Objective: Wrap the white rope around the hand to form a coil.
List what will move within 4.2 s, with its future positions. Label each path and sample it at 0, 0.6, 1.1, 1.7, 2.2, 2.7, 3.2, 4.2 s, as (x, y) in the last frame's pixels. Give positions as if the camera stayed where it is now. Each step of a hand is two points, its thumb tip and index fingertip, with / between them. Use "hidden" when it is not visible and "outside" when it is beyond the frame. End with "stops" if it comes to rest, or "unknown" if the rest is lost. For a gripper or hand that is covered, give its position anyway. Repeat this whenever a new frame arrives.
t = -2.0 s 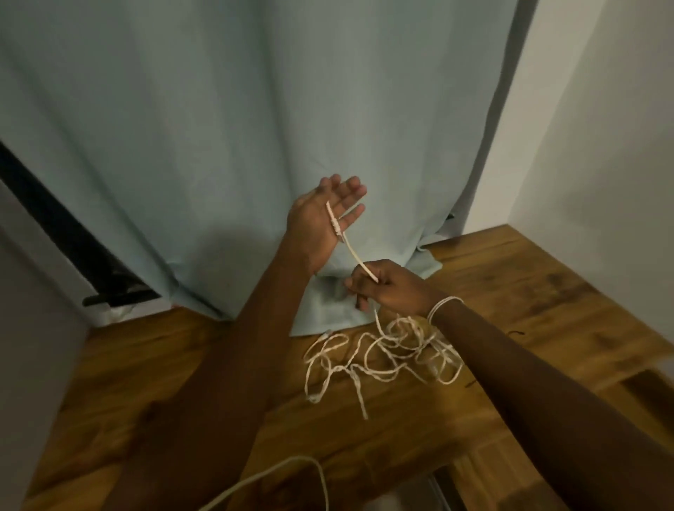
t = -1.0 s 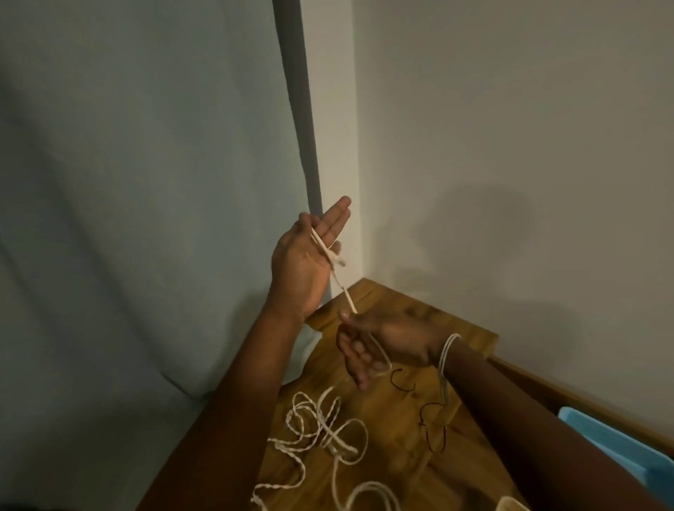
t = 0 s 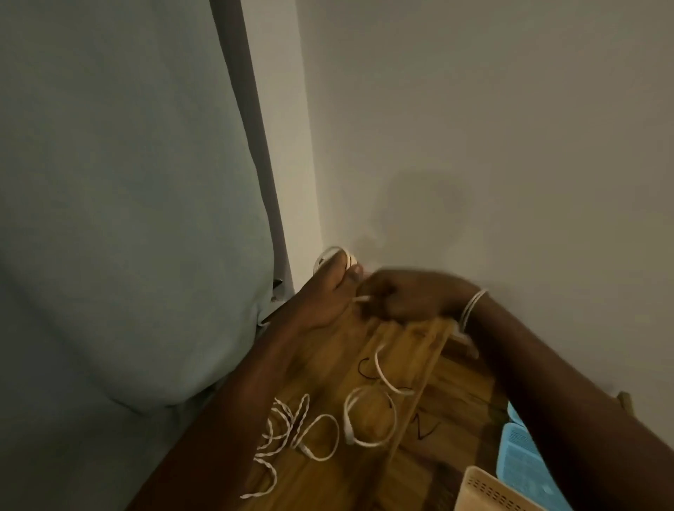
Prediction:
smooth white cord: (363, 306) (340, 286) (356, 269) (298, 244) (247, 240) (248, 270) (205, 282) (270, 284)
left hand: (362, 265)/(368, 274) (321, 217)/(349, 223) (334, 245)/(345, 264) (270, 214)/(300, 211) (213, 212)/(243, 192) (253, 267)/(256, 268) (228, 267)/(229, 282) (273, 292)/(272, 282)
right hand: (364, 311)/(363, 321) (337, 338)/(346, 348) (360, 255)/(355, 245) (349, 257)/(318, 258) (339, 301)/(326, 302) (329, 234)/(322, 263) (299, 305)/(288, 322) (287, 275)/(287, 286)

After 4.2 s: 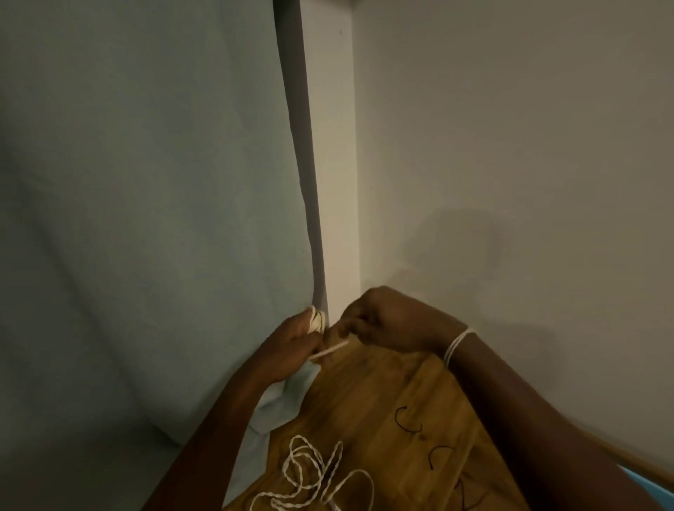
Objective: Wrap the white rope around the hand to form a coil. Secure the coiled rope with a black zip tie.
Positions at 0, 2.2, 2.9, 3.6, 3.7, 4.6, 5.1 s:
smooth white cord: (318, 325) (368, 371) (303, 355) (279, 347) (281, 342) (278, 348) (277, 335)
black zip tie: (468, 497) (510, 454) (306, 360) (244, 360) (245, 353) (269, 331) (288, 343)
left hand: (320, 332)/(317, 320) (354, 348)/(362, 363) (277, 337)/(290, 343) (257, 336)/(261, 343) (256, 331)/(256, 331) (261, 320)/(263, 323) (266, 308)/(271, 296)
right hand: (339, 319)/(337, 329) (483, 452)/(485, 452) (322, 362)/(320, 376) (268, 354)/(254, 365) (269, 351)/(255, 360) (276, 302)/(271, 310) (295, 283)/(289, 289)

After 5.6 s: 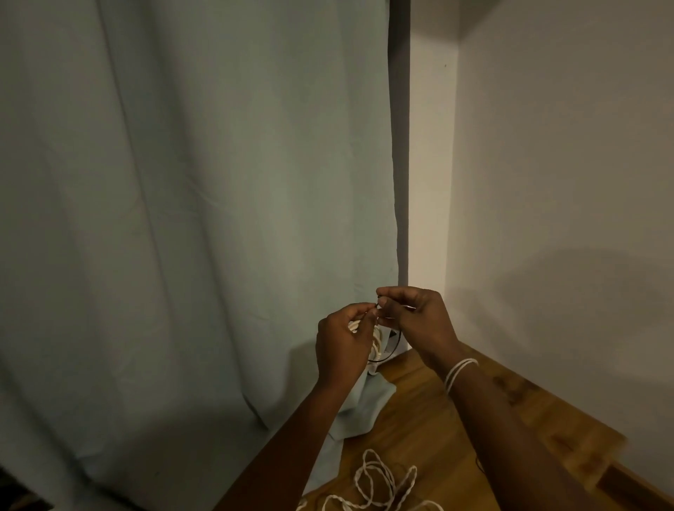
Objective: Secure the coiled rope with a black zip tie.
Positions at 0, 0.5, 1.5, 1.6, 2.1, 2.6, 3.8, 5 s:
smooth white cord: (371, 340) (374, 337) (369, 325) (369, 325) (370, 328) (378, 330) (389, 361) (386, 351)
black zip tie: (395, 346) (393, 348) (398, 344) (397, 344) (400, 347) (403, 342) (402, 311) (421, 309)
left hand: (372, 308)/(370, 303) (371, 302)/(370, 298) (379, 301)/(376, 299) (379, 302)/(377, 300) (378, 303)/(376, 301) (382, 308)/(379, 304) (390, 324)/(393, 329) (385, 331)/(389, 331)
right hand: (382, 299)/(378, 291) (384, 297)/(377, 292) (386, 294)/(379, 294) (386, 296)/(379, 295) (386, 298)/(381, 296) (386, 302)/(380, 300) (439, 271)/(433, 270) (467, 263)/(455, 274)

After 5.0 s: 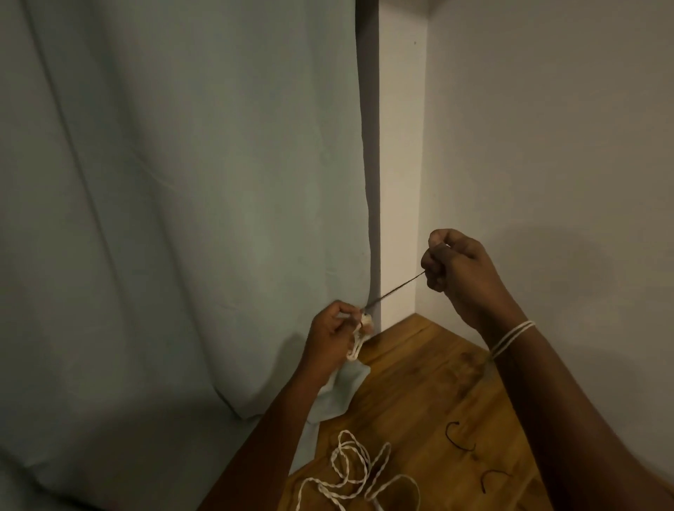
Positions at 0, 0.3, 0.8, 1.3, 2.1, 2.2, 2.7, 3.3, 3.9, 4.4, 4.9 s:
smooth white cord: (358, 335) (343, 299) (369, 322) (366, 331) (357, 332) (357, 330) (361, 333) (368, 345) (371, 350) (364, 341) (363, 336)
black zip tie: (392, 292) (367, 310) (372, 332) (366, 310) (361, 312) (354, 309) (357, 315) (368, 320) (376, 323) (369, 313) (368, 309)
left hand: (357, 315)/(360, 315) (341, 278)/(333, 272) (377, 310)/(372, 288) (372, 310)/(373, 293) (355, 309)/(361, 304) (347, 310)/(360, 302) (360, 314)/(364, 298) (374, 323)/(376, 308) (373, 327)/(376, 317) (371, 321)/(368, 303) (366, 317)/(365, 298)
right hand: (436, 243)/(425, 255) (394, 308)/(389, 317) (405, 269)/(394, 276) (369, 314)/(353, 309) (366, 313)/(362, 316) (364, 318)/(358, 317) (391, 290)/(383, 292) (374, 320)/(359, 324) (385, 315)/(380, 309) (388, 308)/(380, 304) (382, 305)/(380, 299)

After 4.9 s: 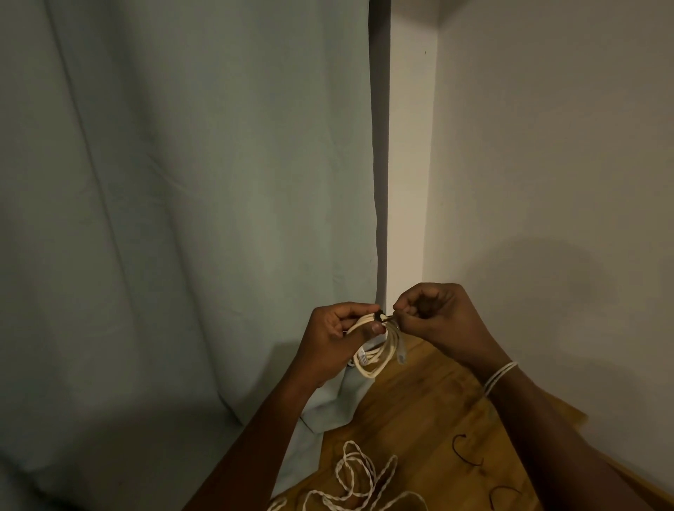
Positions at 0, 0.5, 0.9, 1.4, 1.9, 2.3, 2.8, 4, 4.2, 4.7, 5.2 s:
smooth white cord: (375, 345) (377, 347) (381, 345) (384, 345) (384, 340) (382, 342) (385, 341) (394, 338) (394, 338) (397, 337) (406, 336)
black zip tie: (380, 317) (384, 320) (389, 318) (392, 315) (393, 316) (394, 318) (398, 313) (404, 313) (405, 310) (407, 310) (417, 307)
left hand: (378, 326)/(377, 306) (381, 330)/(382, 309) (387, 327)/(386, 307) (392, 326)/(391, 305) (391, 325)/(389, 303) (392, 328)/(390, 305) (397, 322)/(394, 303) (399, 320)/(397, 299) (400, 318)/(400, 297) (402, 316)/(402, 296) (413, 313)/(411, 294)
right hand: (395, 313)/(393, 308) (400, 317)/(396, 310) (401, 321)/(399, 321) (399, 320)/(397, 321) (406, 314)/(400, 316) (404, 314)/(397, 317) (408, 314)/(402, 315) (417, 311)/(409, 312) (415, 310)/(408, 313) (418, 309)/(412, 308) (423, 307)/(417, 310)

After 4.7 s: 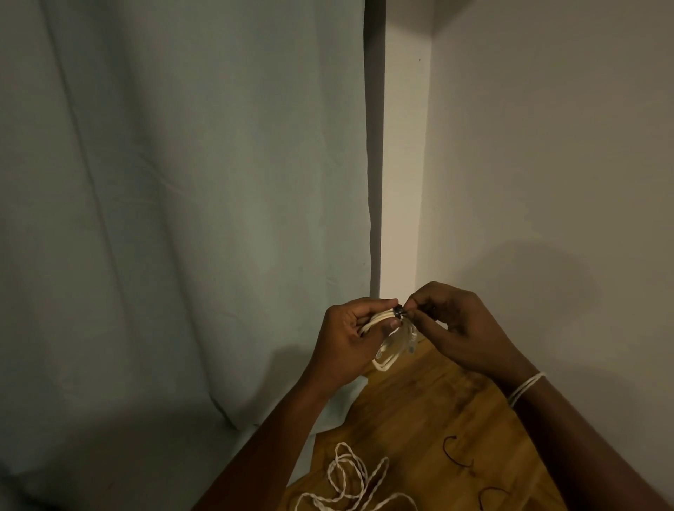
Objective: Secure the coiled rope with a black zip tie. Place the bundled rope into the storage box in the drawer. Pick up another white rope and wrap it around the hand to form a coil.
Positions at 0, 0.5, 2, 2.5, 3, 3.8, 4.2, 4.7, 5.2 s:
smooth white cord: (388, 338) (397, 338) (447, 395) outside outside outside hidden hidden hidden
black zip tie: (398, 312) (408, 309) (452, 375) outside outside outside hidden hidden hidden
twisted white rope: (353, 479) (353, 479) (353, 479) (353, 479) (353, 479) (353, 479) (353, 479) (353, 479) outside
left hand: (393, 318)/(393, 298) (403, 315)/(402, 296) (458, 394)/(453, 366) outside outside outside outside (330, 426)/(331, 420) outside
right hand: (409, 311)/(402, 310) (413, 310)/(408, 312) (464, 385)/(451, 368) outside outside outside outside (378, 447)/(384, 431) outside

